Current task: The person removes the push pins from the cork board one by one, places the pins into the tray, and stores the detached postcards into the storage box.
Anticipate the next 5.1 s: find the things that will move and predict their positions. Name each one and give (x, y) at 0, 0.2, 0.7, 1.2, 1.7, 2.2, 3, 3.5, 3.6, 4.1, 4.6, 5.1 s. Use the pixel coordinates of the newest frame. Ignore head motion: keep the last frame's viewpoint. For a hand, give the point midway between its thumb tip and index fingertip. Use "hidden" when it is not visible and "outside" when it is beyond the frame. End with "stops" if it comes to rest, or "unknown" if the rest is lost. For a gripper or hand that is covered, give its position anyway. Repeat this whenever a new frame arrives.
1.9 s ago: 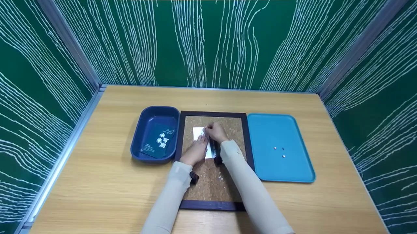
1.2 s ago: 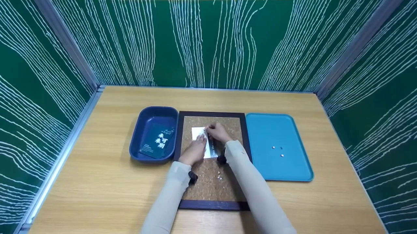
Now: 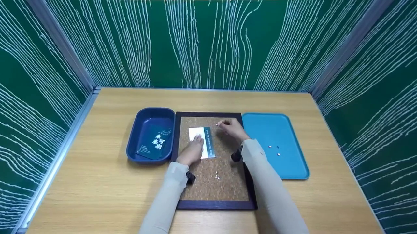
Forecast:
small metal push pin: (216, 125) (223, 124) (235, 124) (247, 125) (252, 126) (257, 127) (253, 138) stops
right hand: (226, 123) (232, 123) (245, 123) (256, 124) (262, 125) (265, 126) (268, 127) (267, 127) (267, 127) (266, 125) (261, 122) (250, 121)

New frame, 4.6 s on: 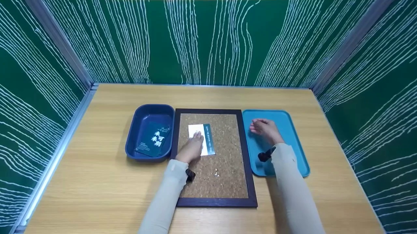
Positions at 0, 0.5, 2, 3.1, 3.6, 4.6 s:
right hand: (261, 119) (251, 118) (224, 126) (224, 126) (223, 127) (219, 128)

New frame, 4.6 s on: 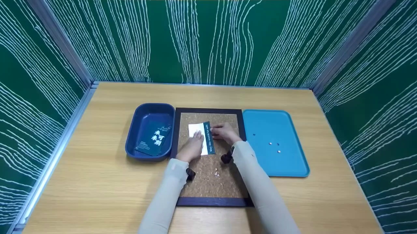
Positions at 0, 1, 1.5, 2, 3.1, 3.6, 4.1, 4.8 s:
left hand: (211, 138) (212, 139) (211, 135) (196, 121) (145, 119) (140, 124) stops

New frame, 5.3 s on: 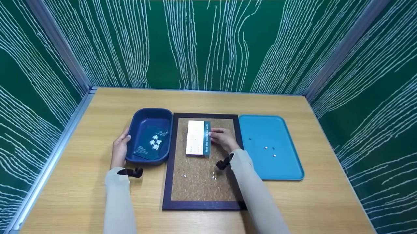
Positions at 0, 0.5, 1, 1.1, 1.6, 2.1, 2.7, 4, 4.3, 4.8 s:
white and teal postcard: (199, 138) (194, 131) (182, 127) (180, 127) (169, 128) (160, 130) (155, 134) (152, 136) (152, 137) (150, 141)
right hand: (218, 131) (214, 124) (204, 120) (202, 120) (191, 121) (183, 123) (176, 126) (172, 128) stops

